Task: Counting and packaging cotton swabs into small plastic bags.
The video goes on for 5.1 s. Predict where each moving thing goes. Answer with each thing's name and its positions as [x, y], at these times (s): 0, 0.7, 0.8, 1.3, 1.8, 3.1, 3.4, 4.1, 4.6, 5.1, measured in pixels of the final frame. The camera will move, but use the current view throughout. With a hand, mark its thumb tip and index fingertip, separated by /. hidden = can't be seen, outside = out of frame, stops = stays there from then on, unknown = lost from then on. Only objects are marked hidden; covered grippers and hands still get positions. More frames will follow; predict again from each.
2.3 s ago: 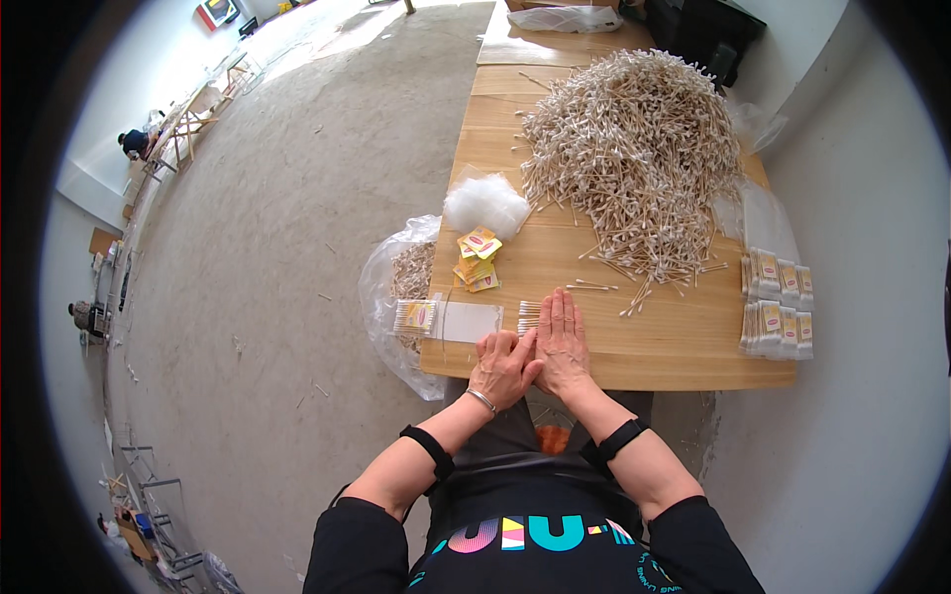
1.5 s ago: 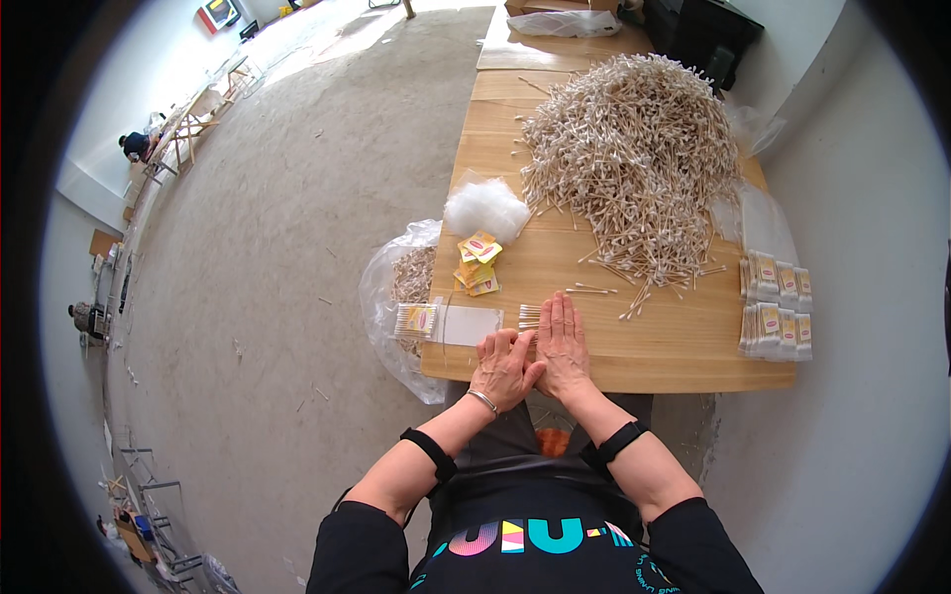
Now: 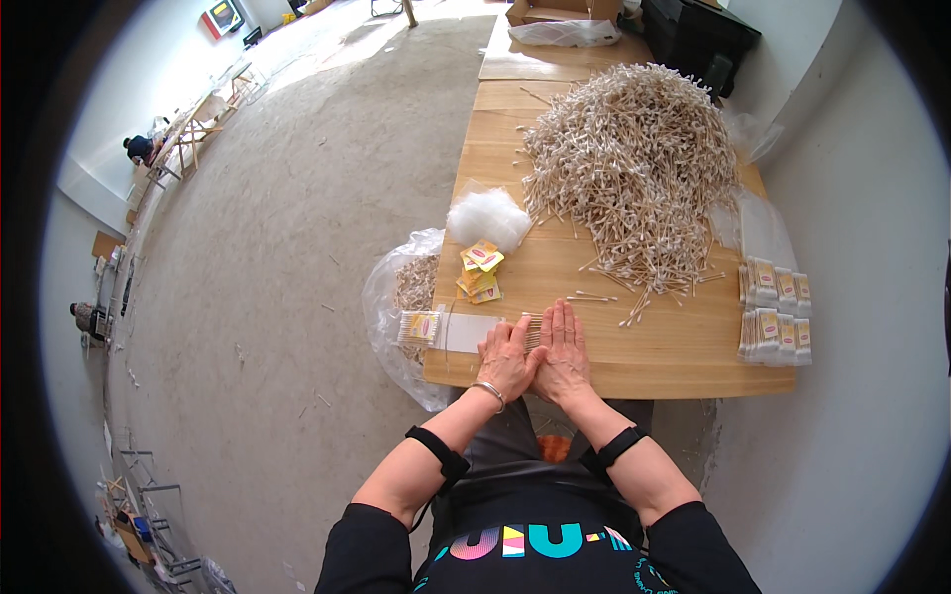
bunch of wooden cotton swabs: [533, 330] [530, 337] [529, 338] [493, 333] [482, 334] [460, 327] hidden hidden hidden hidden
bunch of wooden cotton swabs: hidden hidden hidden hidden hidden hidden hidden hidden [577, 345] [559, 330]
left hand: [544, 351]/[525, 314] [527, 337]/[520, 309] [524, 328]/[516, 303] [472, 313]/[479, 296] [448, 317]/[439, 294] [415, 304]/[432, 296] [419, 303]/[437, 297] [426, 300]/[416, 285] [557, 343]/[557, 338] [554, 343]/[555, 314]
right hand: [528, 353]/[552, 308] [523, 362]/[549, 313] [521, 361]/[549, 313] [482, 360]/[508, 315] [472, 360]/[500, 316] [448, 331]/[464, 295] [431, 328]/[444, 296] [582, 309]/[583, 292] [632, 316]/[644, 307] [574, 316]/[569, 301]

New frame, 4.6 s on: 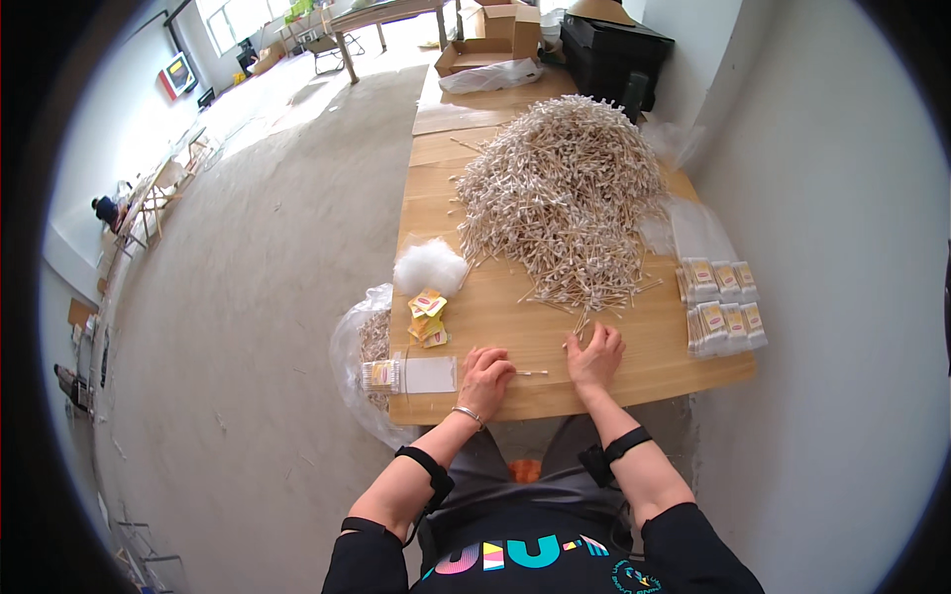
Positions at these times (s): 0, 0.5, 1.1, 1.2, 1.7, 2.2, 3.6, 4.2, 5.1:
bunch of wooden cotton swabs: [529, 373] [510, 361] [510, 359] [511, 363] [526, 372] [520, 370] [524, 369] [514, 365] [515, 364]
left hand: [510, 374]/[510, 369] [507, 375]/[503, 347] [514, 375]/[497, 339] [515, 377]/[501, 343] [519, 381]/[514, 357] [519, 378]/[501, 338] [528, 381]/[509, 346] [525, 378]/[493, 335] [503, 368]/[496, 342]
right hand: [577, 337]/[588, 326] [522, 346]/[515, 333] [520, 352]/[512, 341] [523, 359]/[516, 350] [552, 337]/[555, 328] [550, 335]/[552, 326] [551, 331]/[547, 329] [509, 326]/[509, 323] [521, 363]/[531, 331]

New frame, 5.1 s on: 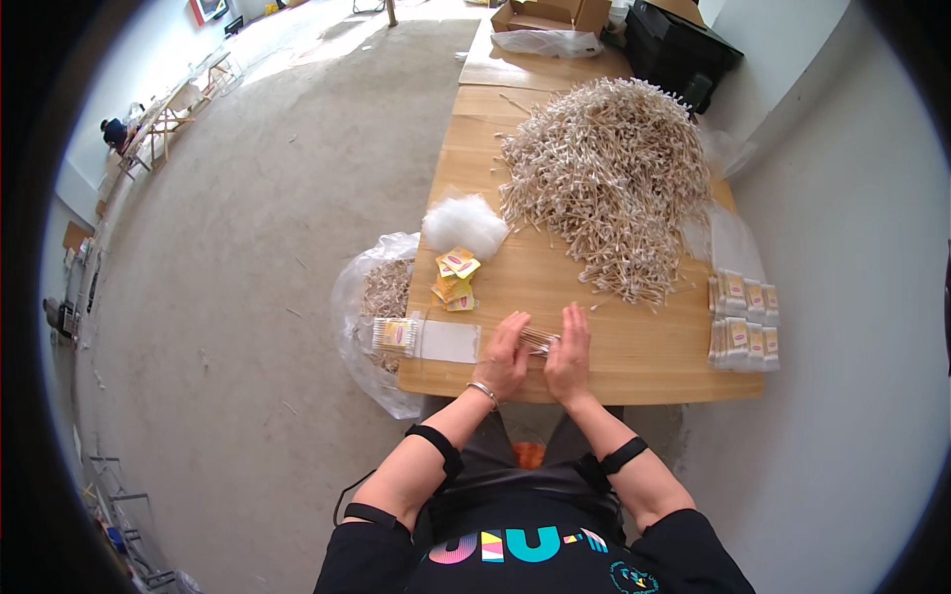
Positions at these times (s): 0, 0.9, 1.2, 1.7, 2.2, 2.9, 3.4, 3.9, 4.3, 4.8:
bunch of wooden cotton swabs: [539, 342] [525, 337] [534, 333] [529, 333] [522, 335] [521, 339] [518, 339] stops
left hand: [526, 344]/[524, 316] [500, 324]/[500, 304] [496, 317]/[493, 297] [492, 312]/[492, 293] [495, 312]/[499, 294] [496, 311]/[501, 293] [495, 314]/[502, 298] [481, 313]/[494, 299] stops
right hand: [545, 341]/[561, 310] [518, 365]/[536, 316] [551, 337]/[573, 302] [555, 318]/[566, 292] [536, 324]/[545, 296] [538, 325]/[542, 296] [508, 367]/[536, 319] [505, 370]/[530, 323] stops

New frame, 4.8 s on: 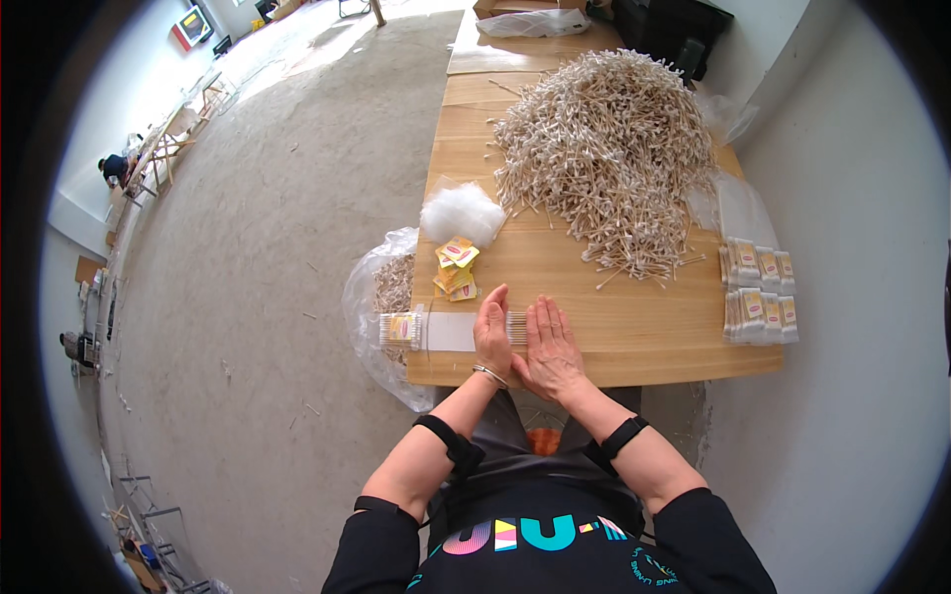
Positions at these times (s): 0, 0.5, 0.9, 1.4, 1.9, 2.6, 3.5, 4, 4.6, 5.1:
bunch of wooden cotton swabs: [520, 328] [519, 326] [518, 324] [518, 323] [519, 323] [520, 327] [521, 328] [520, 329] [499, 332] [464, 332]
left hand: [490, 301]/[501, 287] [526, 378]/[522, 341] [533, 379]/[524, 339] [535, 378]/[519, 335] [535, 371]/[518, 330] [537, 358]/[518, 323] [519, 350]/[514, 313] [517, 346]/[511, 315] [485, 315]/[484, 293] [447, 317]/[448, 297]

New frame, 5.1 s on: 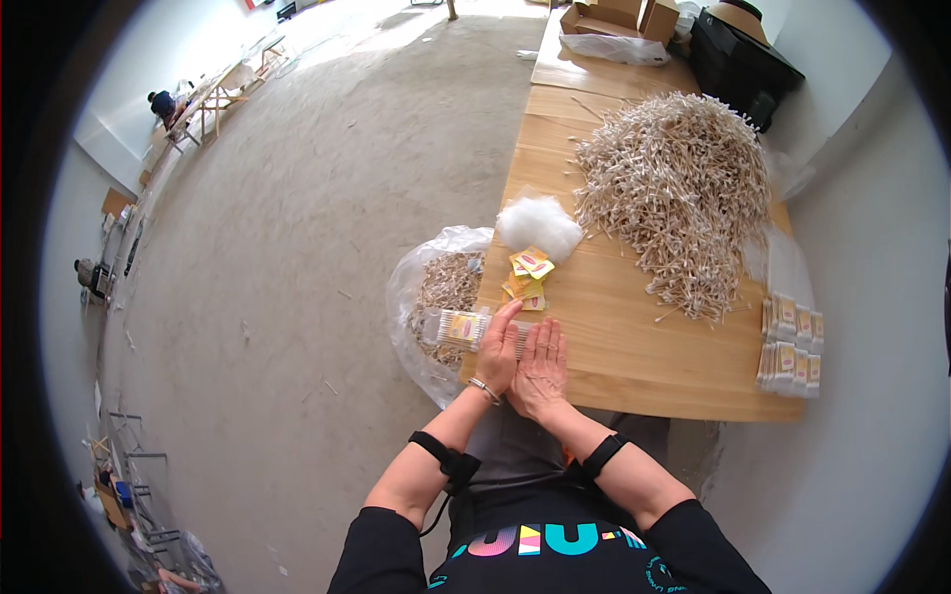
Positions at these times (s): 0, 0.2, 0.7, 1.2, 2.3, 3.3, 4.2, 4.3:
bunch of wooden cotton swabs: [523, 340] [507, 336] [498, 335] [495, 331] hidden hidden hidden hidden
left hand: [512, 322]/[514, 303] [466, 310]/[460, 287] [457, 306]/[465, 298] [459, 306]/[470, 302] [457, 302]/[475, 296] [443, 325]/[450, 325] [465, 323]/[469, 322] [466, 324]/[469, 323]
right hand: [507, 364]/[538, 324] [497, 362]/[534, 322] [478, 357]/[518, 317] [466, 357]/[504, 314] [470, 326]/[477, 298] [476, 324]/[479, 296] [467, 325]/[466, 302] [466, 325]/[465, 302]

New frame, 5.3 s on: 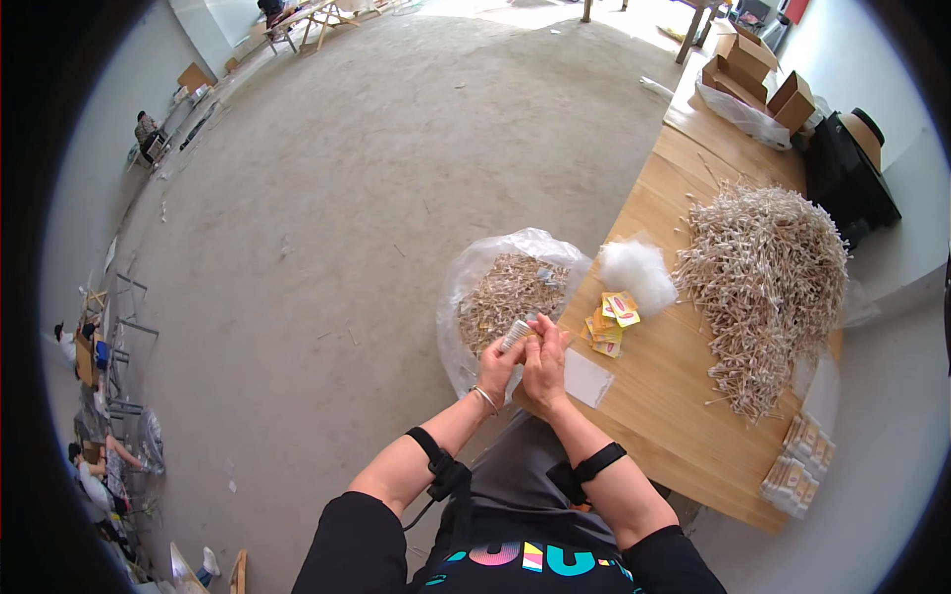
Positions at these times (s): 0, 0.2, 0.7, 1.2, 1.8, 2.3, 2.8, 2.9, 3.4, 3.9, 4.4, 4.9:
small labeled plastic bag of cotton swabs: [517, 337] [516, 338] [523, 340] [528, 332] [484, 317] [562, 363] [617, 408] [612, 406] [620, 418] [617, 413] [619, 418] [611, 419]
left hand: [525, 341]/[526, 345] [524, 341]/[523, 343] [525, 325]/[528, 324] [537, 324]/[527, 340] [478, 290]/[475, 305] [578, 357]/[578, 357] [615, 451]/[619, 447] [619, 443]/[624, 437] [630, 438]/[633, 436] [622, 434]/[627, 429] [625, 437]/[627, 432] [614, 437]/[623, 424]
right hand: [529, 339]/[535, 318] [531, 337]/[537, 316] [533, 337]/[542, 317] [533, 340]/[549, 315] [508, 317]/[540, 294] [591, 355]/[596, 359] [608, 425]/[623, 395] [607, 425]/[621, 390] [638, 432]/[643, 423] [640, 436]/[651, 424] [638, 432]/[644, 434] [645, 437]/[660, 416]

